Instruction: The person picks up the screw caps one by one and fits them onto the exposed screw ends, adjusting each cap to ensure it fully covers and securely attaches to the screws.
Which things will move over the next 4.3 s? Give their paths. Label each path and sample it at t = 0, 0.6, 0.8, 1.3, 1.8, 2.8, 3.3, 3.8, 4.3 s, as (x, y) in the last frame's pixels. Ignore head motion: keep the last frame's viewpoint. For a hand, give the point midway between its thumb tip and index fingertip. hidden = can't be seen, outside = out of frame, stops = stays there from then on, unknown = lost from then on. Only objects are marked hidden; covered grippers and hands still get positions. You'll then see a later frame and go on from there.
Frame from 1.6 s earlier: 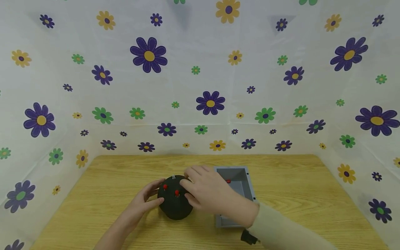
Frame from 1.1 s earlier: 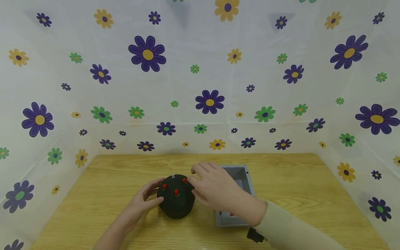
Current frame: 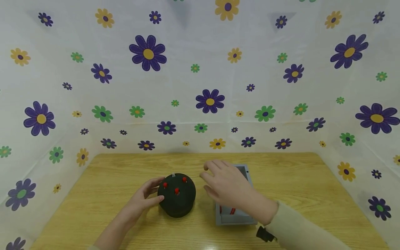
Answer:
right hand: (197, 178) (204, 174) (206, 175) (209, 176) (213, 178) (217, 184) (218, 186) (220, 188) (222, 192)

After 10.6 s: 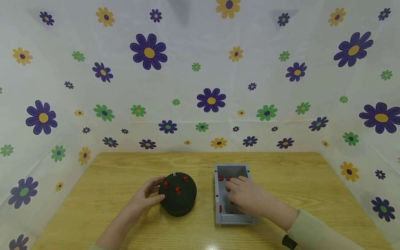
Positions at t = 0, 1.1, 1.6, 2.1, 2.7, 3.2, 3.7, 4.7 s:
red screw cap: (233, 203) (231, 200) (231, 197) (230, 195) (227, 195) (224, 193) (221, 191) (217, 189)
right hand: (223, 197) (222, 192) (223, 190) (222, 189) (219, 188) (216, 186) (214, 183) (211, 181)

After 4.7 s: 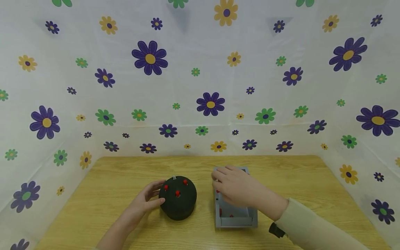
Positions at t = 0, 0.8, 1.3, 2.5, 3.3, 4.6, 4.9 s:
red screw cap: (217, 191) (211, 188) (207, 186) (196, 181) (191, 179) (183, 177) (182, 176)
right hand: (211, 184) (204, 181) (200, 180) (192, 175) (186, 173) (178, 171) (177, 171)

